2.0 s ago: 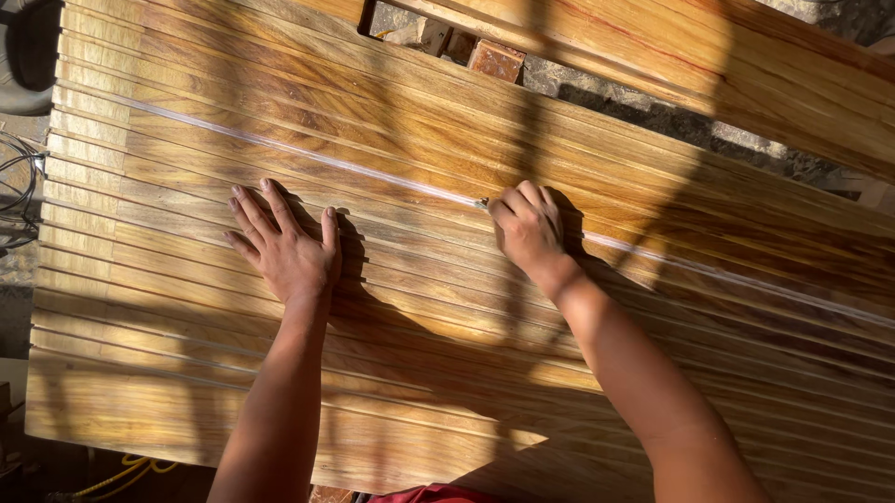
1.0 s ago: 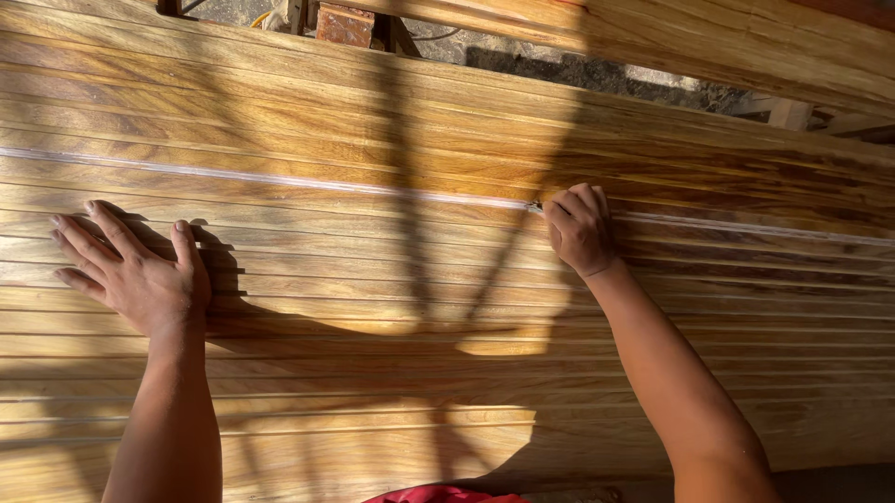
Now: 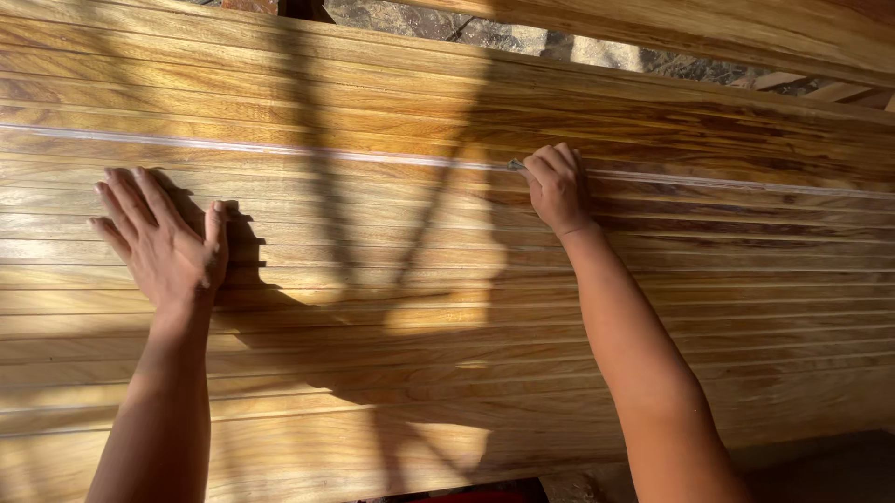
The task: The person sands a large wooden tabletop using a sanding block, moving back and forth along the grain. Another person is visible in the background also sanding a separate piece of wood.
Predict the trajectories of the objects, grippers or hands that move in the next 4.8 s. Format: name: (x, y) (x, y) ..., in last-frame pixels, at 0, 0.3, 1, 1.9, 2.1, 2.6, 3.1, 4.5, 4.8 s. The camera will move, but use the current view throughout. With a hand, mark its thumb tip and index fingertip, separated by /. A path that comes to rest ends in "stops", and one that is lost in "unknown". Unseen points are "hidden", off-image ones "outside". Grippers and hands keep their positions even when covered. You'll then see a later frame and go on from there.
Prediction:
folded strip of sandpaper: (517, 166) (478, 168) (588, 178) (562, 181) (622, 182) (604, 175) (803, 198) (780, 205) (880, 209)
left hand: (217, 198)/(127, 165) (479, 199)/(426, 152) (509, 200)/(469, 153) (510, 198)/(469, 151) (517, 194)/(477, 146) (534, 200)/(492, 154) (723, 211)/(687, 168) (733, 216)/(701, 175) (730, 214)/(701, 173)
right hand: (523, 163)/(527, 166) (501, 165)/(498, 170) (609, 171)/(602, 179) (573, 171)/(571, 183) (631, 179)/(633, 186) (615, 173)/(614, 175) (806, 191)/(809, 199) (799, 196)/(799, 209) (882, 202)/(885, 209)

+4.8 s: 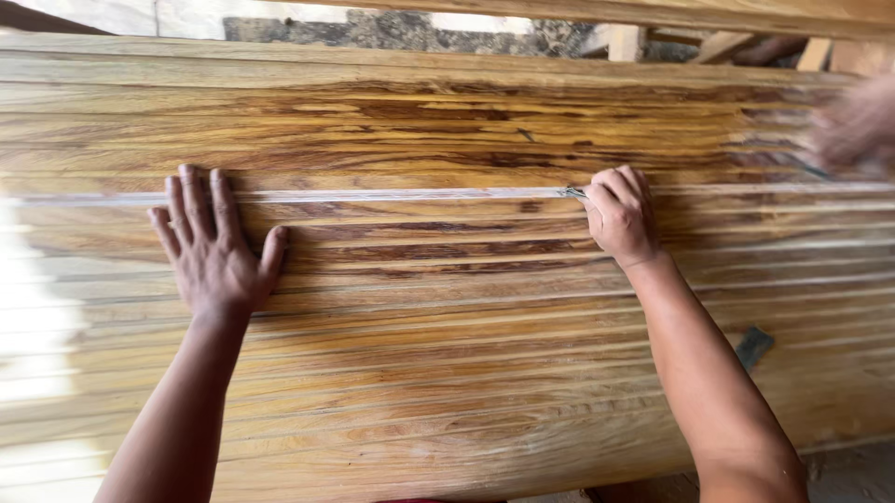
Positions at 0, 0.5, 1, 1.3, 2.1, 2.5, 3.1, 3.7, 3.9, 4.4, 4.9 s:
folded strip of sandpaper: (575, 193) (367, 183) (584, 205) (684, 224) (619, 217) (624, 216) (710, 217) (747, 215) outside outside (816, 209)
left hand: (284, 221)/(211, 164) (308, 221)/(235, 165) (529, 227)/(470, 192) (551, 236)/(494, 200) (563, 240)/(509, 203) (574, 235)/(519, 196) (780, 243)/(749, 192) (790, 250)/(770, 197) (789, 248)/(767, 195) (816, 245)/(785, 193) (816, 246)/(792, 196)
right hand: (575, 183)/(581, 192) (390, 189)/(390, 188) (611, 203)/(608, 210) (710, 215)/(709, 228) (648, 215)/(648, 224) (655, 218)/(654, 228) (756, 222)/(754, 223) (797, 219)/(793, 225) outside outside (858, 224)/(856, 225)

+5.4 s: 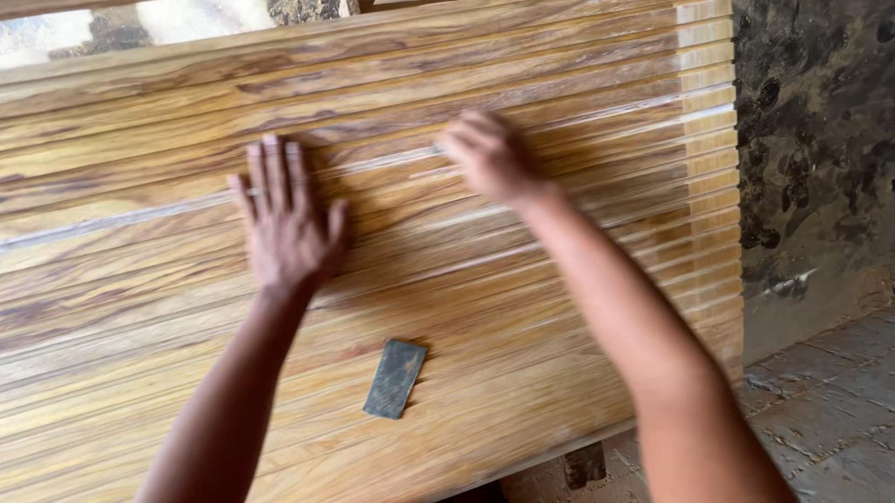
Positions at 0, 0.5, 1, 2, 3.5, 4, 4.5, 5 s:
folded strip of sandpaper: (438, 148) (545, 149) (706, 117) (630, 138) (637, 132) (643, 134) (651, 138) (599, 174)
left hand: (345, 199)/(290, 143) (531, 177)/(502, 117) (524, 182)/(495, 120) (524, 186)/(501, 130) (649, 130)/(650, 129) (654, 141)/(657, 134) (667, 143)/(665, 132) (617, 177)/(615, 171)
right hand: (444, 139)/(443, 142) (566, 139)/(572, 150) (711, 112)/(711, 119) (686, 195)/(731, 183) (682, 232)/(713, 225) (686, 233)/(717, 226) stops

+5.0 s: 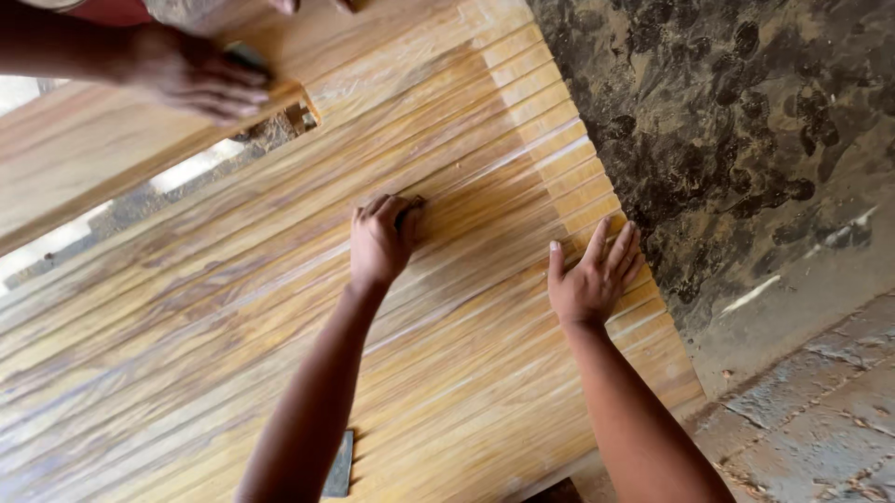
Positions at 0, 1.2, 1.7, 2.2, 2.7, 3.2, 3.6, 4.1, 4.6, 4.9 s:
folded strip of sandpaper: (408, 211) (530, 126) (580, 118) (561, 69) (464, 125) (365, 184) (318, 214) (226, 266) (186, 271) (134, 320)
left hand: (414, 216)/(412, 209) (533, 129)/(538, 117) (550, 147)/(551, 96) (397, 281)/(336, 255) (399, 282)/(340, 253) (391, 283)/(332, 256) (382, 285)/(323, 260) (318, 314)/(259, 298) (94, 441)/(64, 457) (87, 445)/(63, 456)
right hand: (556, 244)/(611, 219) (570, 247)/(626, 221) (575, 253)/(633, 231) (574, 72)/(570, 54) (476, 106)/(480, 118) (374, 173)/(380, 176) (333, 204)/(326, 209) (225, 264)/(223, 269) (184, 274)/(178, 278) (130, 322)/(130, 325)

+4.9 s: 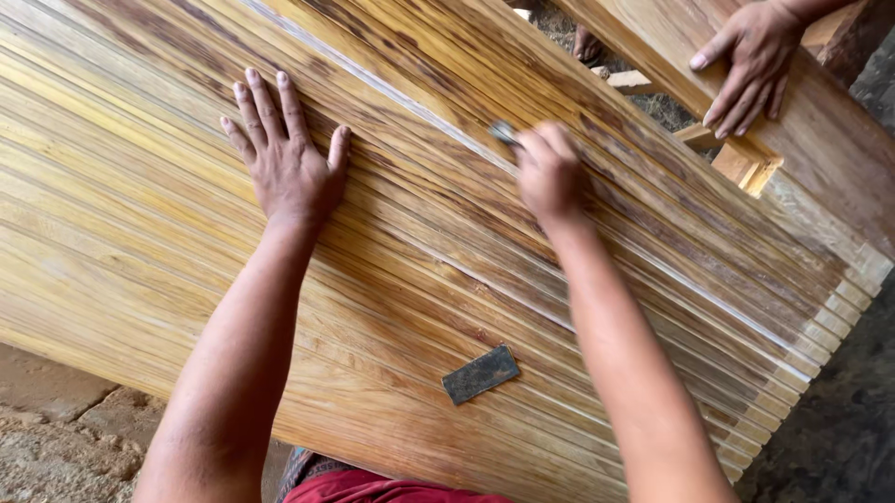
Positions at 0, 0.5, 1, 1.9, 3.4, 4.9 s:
folded strip of sandpaper: (505, 134) (420, 65) outside (388, 39) outside outside
left hand: (345, 124)/(274, 73) (339, 119)/(270, 66) (330, 107)/(259, 58) outside outside outside
right hand: (524, 145)/(523, 147) (449, 86)/(445, 87) (369, 28)/(364, 26) (399, 46)/(398, 49) outside outside

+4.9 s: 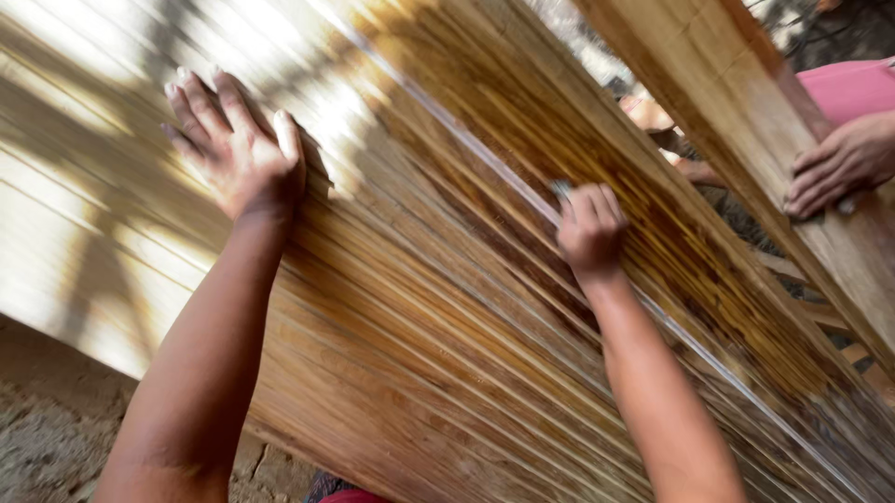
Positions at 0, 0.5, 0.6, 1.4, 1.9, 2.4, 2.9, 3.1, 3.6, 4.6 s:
folded strip of sandpaper: (562, 190) (539, 183) (470, 109) (469, 115) outside outside outside outside outside outside
left hand: (288, 130)/(221, 89) (287, 121)/(212, 77) (286, 117)/(212, 74) (271, 105)/(193, 56) (255, 82)/(173, 26) (190, 74)/outside outside outside outside outside
right hand: (569, 203)/(571, 209) (538, 176)/(542, 181) (479, 111)/(483, 118) (484, 117)/(481, 127) outside outside outside outside outside outside

